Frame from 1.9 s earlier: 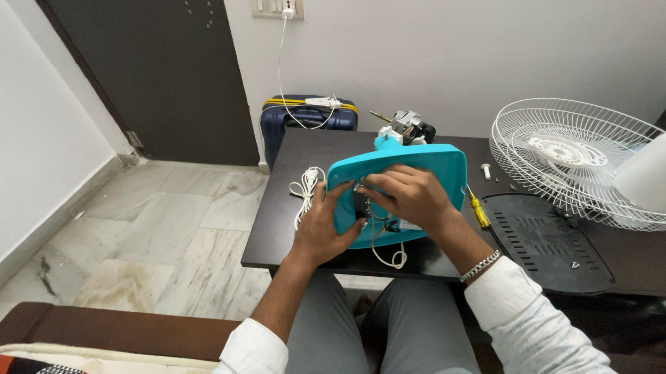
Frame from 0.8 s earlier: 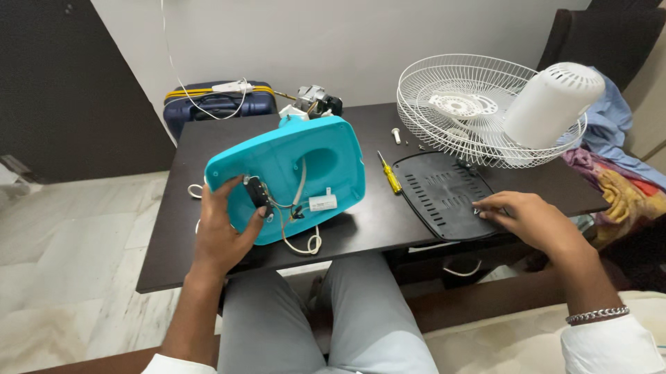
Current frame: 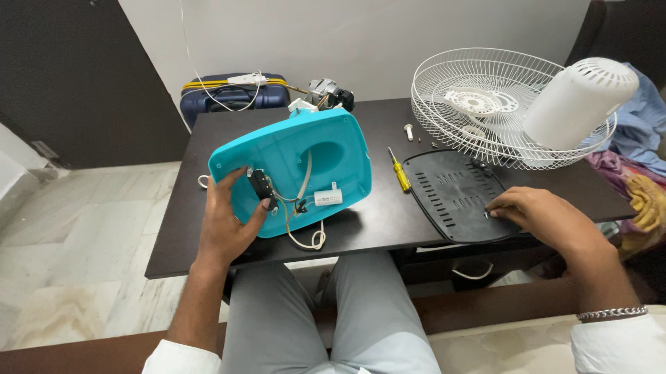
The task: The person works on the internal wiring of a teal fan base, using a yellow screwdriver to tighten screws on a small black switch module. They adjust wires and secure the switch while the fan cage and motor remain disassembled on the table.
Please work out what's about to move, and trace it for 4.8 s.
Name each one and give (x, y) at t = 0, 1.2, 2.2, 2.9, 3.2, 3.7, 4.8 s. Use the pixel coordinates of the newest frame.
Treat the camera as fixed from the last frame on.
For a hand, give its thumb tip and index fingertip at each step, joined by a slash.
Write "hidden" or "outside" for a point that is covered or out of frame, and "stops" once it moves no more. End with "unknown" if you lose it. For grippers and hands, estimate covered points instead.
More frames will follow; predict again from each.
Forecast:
small silver screw: (486, 212) hidden (286, 216) (280, 219) (278, 219) (275, 215) (271, 215)
right hand: (494, 214)/(490, 206) (497, 204)/(498, 204) (299, 223)/(294, 216) (294, 227)/(290, 222) (286, 223)/(289, 216) (284, 221)/(300, 223) (279, 221)/(284, 214)

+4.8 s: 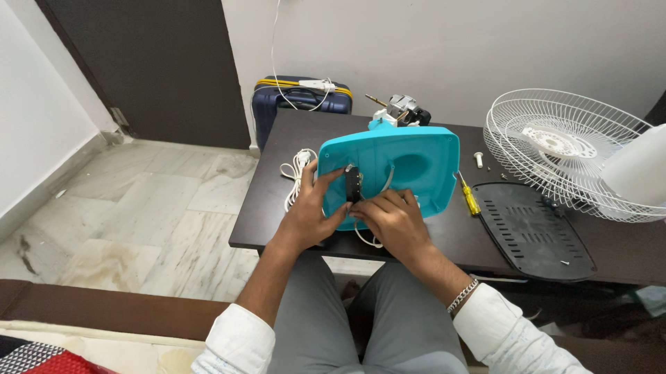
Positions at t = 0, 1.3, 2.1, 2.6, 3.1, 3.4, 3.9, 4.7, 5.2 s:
left hand: (348, 207)/(341, 168) (350, 222)/(345, 197) (350, 220)/(347, 196) (353, 218)/(340, 179) (354, 218)/(344, 163) stops

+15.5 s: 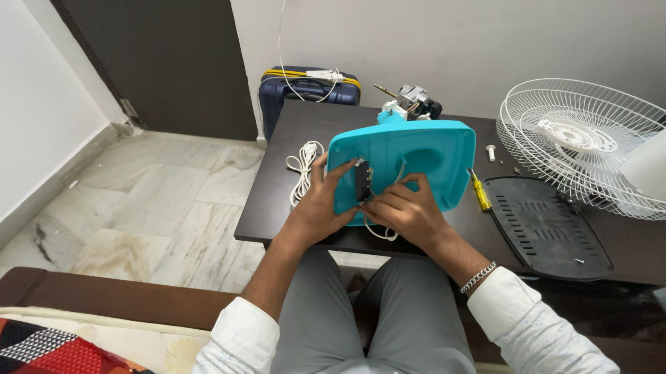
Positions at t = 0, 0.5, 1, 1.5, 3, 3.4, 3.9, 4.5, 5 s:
yellow screwdriver: (480, 190) (480, 190) (480, 190) (480, 190) (480, 190) (480, 190) (480, 190) (470, 184) (500, 163)
right hand: (363, 212)/(370, 208) (363, 215)/(368, 206) (364, 215)/(367, 206) (363, 215)/(367, 205) (363, 212)/(372, 207) (373, 216)/(385, 205) (488, 175)/(499, 167) (463, 190)/(477, 188) (493, 150)/(501, 151)

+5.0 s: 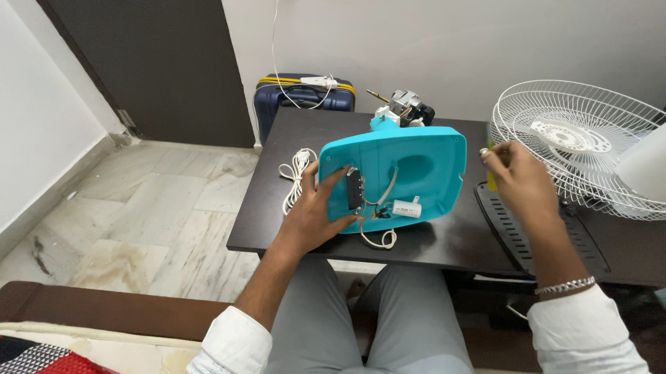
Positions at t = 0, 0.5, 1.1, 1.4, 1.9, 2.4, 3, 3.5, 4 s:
yellow screwdriver: (490, 166) (428, 193) (380, 200) (378, 199) (376, 201) (373, 200) (370, 199) (353, 190) (346, 188)
right hand: (484, 153)/(493, 154) (423, 201)/(432, 181) (376, 215)/(379, 197) (373, 214)/(376, 195) (371, 216)/(376, 200) (370, 213)/(374, 198) (368, 211)/(374, 197) (352, 215)/(351, 205) (346, 219)/(332, 206)

